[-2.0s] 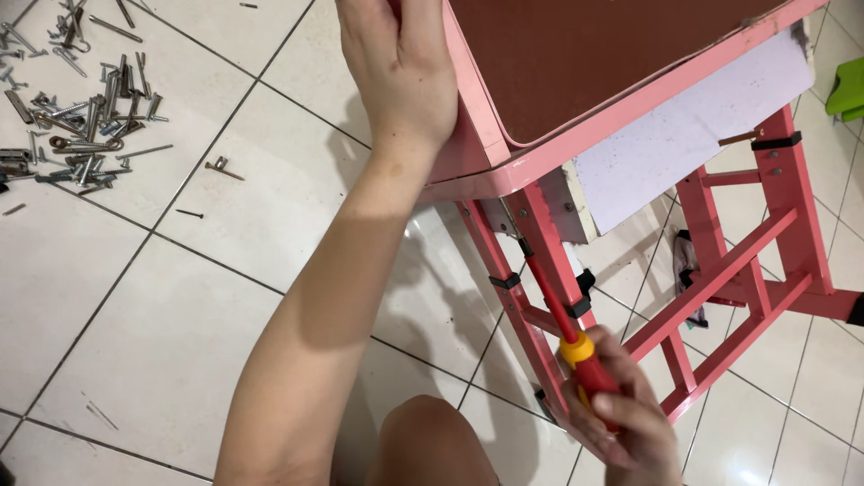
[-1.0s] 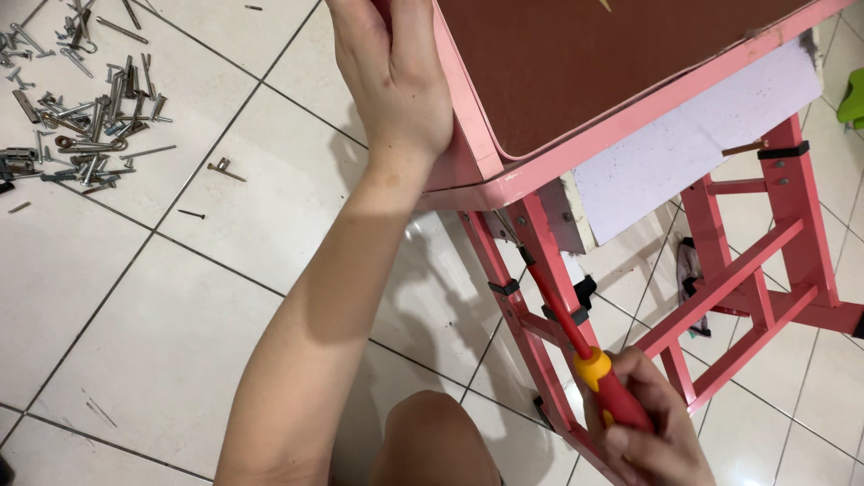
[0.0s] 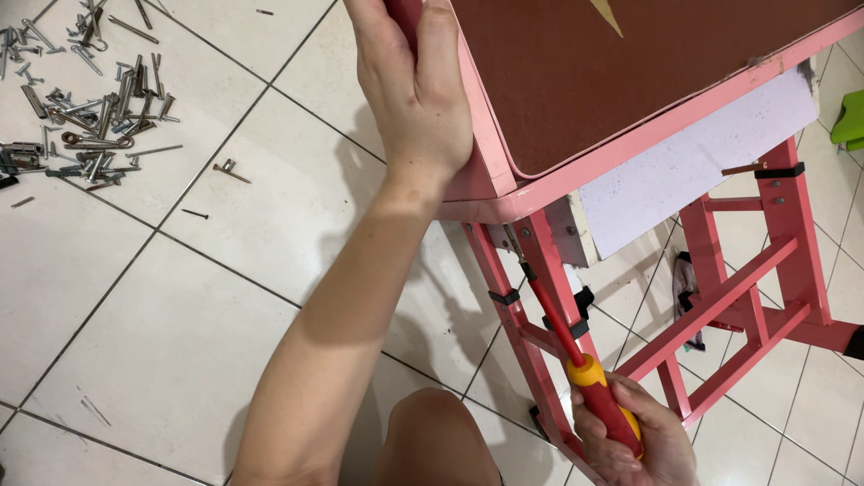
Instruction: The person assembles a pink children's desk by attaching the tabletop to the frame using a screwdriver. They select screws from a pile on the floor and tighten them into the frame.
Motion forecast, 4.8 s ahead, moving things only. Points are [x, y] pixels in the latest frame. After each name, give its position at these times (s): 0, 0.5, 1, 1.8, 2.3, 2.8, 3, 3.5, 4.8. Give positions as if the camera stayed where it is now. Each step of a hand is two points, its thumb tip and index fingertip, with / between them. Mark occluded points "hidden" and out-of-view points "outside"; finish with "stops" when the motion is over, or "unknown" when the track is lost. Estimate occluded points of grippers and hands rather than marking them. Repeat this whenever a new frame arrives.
red and yellow screwdriver: [583, 370] [605, 380] [604, 370] [610, 372] [600, 371] [599, 368] [597, 369] [622, 375] [565, 381]
left hand: outside [435, 0]/outside outside outside outside outside [435, 5]/outside [521, 252]/[550, 246] [553, 339]/[572, 334]
right hand: [621, 388]/[581, 393] [611, 419]/[647, 408] [651, 388]/[607, 383] [613, 407]/[644, 386] [633, 398]/[604, 380] [640, 386]/[597, 377] [638, 394]/[605, 385] [652, 399]/[632, 393] [566, 409]/[554, 383]

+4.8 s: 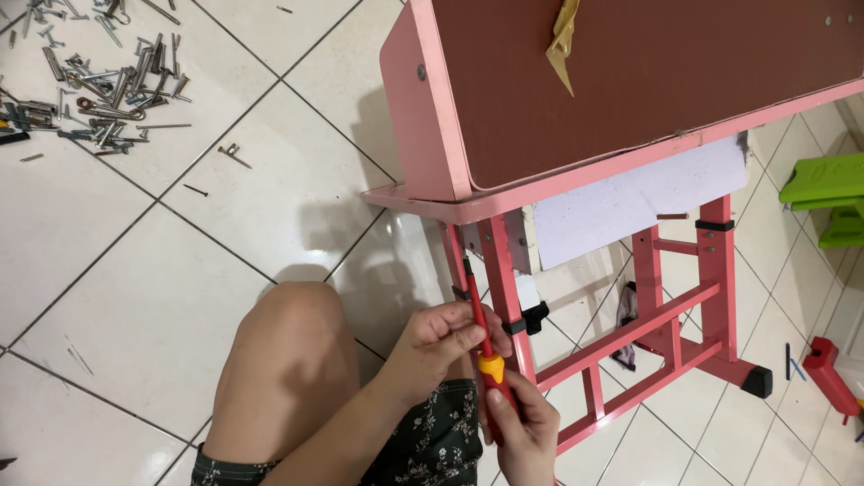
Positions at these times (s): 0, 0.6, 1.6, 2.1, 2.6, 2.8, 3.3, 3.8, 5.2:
red and yellow screwdriver: [491, 366] [490, 368] [469, 378] [475, 376] [501, 364] stops
left hand: [480, 329]/[497, 327] [483, 326]/[489, 318] [464, 319]/[476, 327] [471, 308]/[483, 314] [479, 316]/[499, 307] [483, 312]/[501, 312] stops
right hand: [492, 392]/[488, 370] [493, 408]/[486, 380] [502, 221]/[486, 192] [492, 356]/[519, 284] [506, 412]/[488, 386] [507, 412]/[490, 382] [504, 402]/[485, 382] [485, 412]/[511, 376] [498, 397]/[510, 367]

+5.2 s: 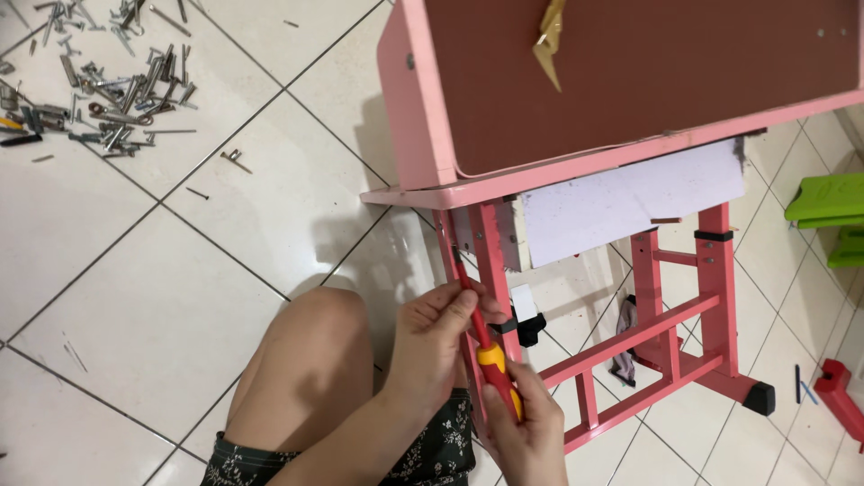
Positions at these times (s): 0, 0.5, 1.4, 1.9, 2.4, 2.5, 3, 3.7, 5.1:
red and yellow screwdriver: [490, 356] [493, 343] [509, 343] [496, 342] [492, 343] [494, 348] [491, 354] [479, 348] [509, 348]
left hand: [470, 294]/[488, 295] [469, 283]/[486, 277] [486, 284]/[500, 274] [478, 284]/[488, 280] [428, 212]/[430, 187] [432, 203]/[433, 178] [409, 216]/[424, 182] [405, 222]/[421, 182] [414, 241]/[416, 228]
right hand: [488, 391]/[501, 362] [500, 378]/[493, 355] [516, 375]/[506, 357] [491, 373]/[513, 351] [490, 376]/[502, 353] [487, 375]/[504, 353] [490, 387]/[487, 362] [506, 365]/[478, 374] [537, 365]/[503, 368]

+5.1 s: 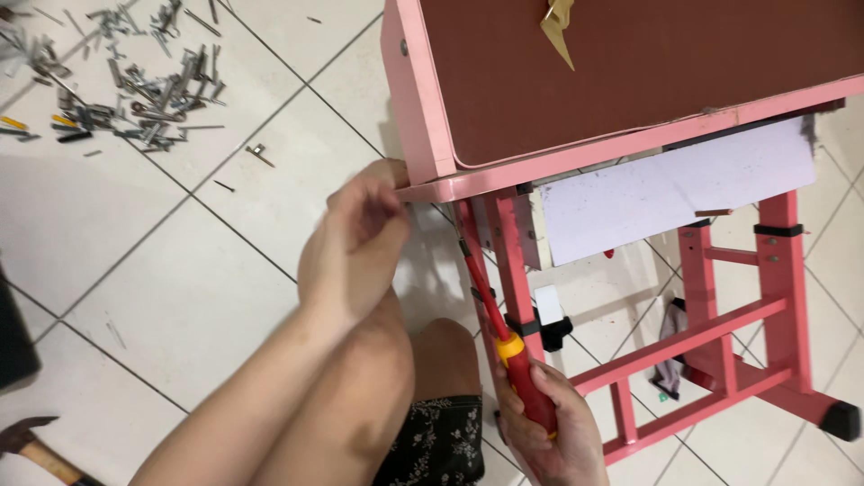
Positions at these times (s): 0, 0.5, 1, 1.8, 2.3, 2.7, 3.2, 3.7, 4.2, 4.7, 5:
red and yellow screwdriver: [509, 347] [498, 350] [503, 326] [505, 329] [489, 362] [479, 359] [482, 364] [482, 363] [478, 353] [481, 350] [487, 345]
left hand: [402, 231]/[405, 218] [441, 236]/[463, 239] [437, 230]/[455, 229] [441, 226]/[454, 225] [436, 234]/[455, 240] [437, 238]/[455, 245] [439, 238]/[454, 243] [444, 243]/[457, 248] [459, 308]/[477, 302] [468, 306]/[480, 304] [465, 304]/[481, 299]
right hand: [538, 366]/[503, 369] [528, 375]/[495, 371] [535, 353]/[508, 352] [538, 355]/[512, 352] [501, 406]/[497, 384] [480, 399]/[508, 377] [500, 414]/[494, 380] [475, 404]/[505, 380] [472, 392]/[480, 369] [484, 388]/[488, 370] [514, 366]/[486, 375]

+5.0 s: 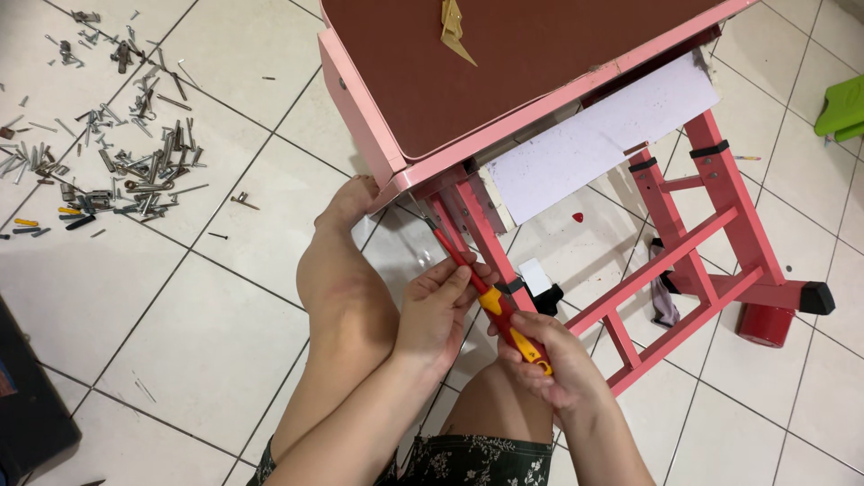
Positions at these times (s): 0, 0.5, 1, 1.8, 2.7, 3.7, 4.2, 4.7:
right hand: [518, 315]/[496, 329] [494, 330]/[496, 323] [494, 343]/[522, 311] [492, 347]/[514, 317] [517, 310]/[507, 319] [493, 332]/[500, 313] [502, 324]/[482, 330] [491, 337]/[508, 309]

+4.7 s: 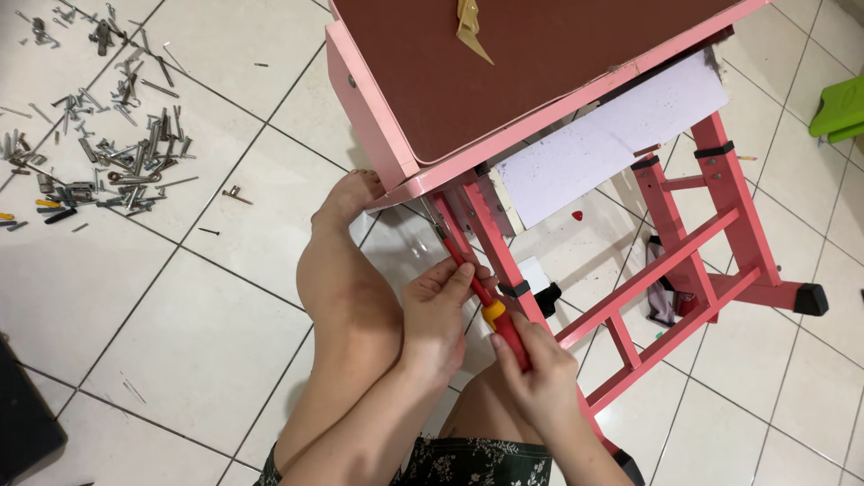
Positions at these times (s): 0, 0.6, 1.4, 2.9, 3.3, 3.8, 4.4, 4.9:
left hand: [468, 265]/[478, 262] [465, 264]/[477, 260] [466, 264]/[475, 257] [470, 266]/[481, 258] [467, 263]/[476, 255] [464, 263]/[476, 253] [465, 263]/[480, 256] [453, 256]/[462, 242]
right hand: [495, 341]/[513, 313] [495, 345]/[513, 315] [492, 344]/[509, 318] [499, 336]/[510, 308] [506, 325]/[497, 314] [513, 329]/[495, 320] [500, 335]/[513, 305] [520, 326]/[499, 329]

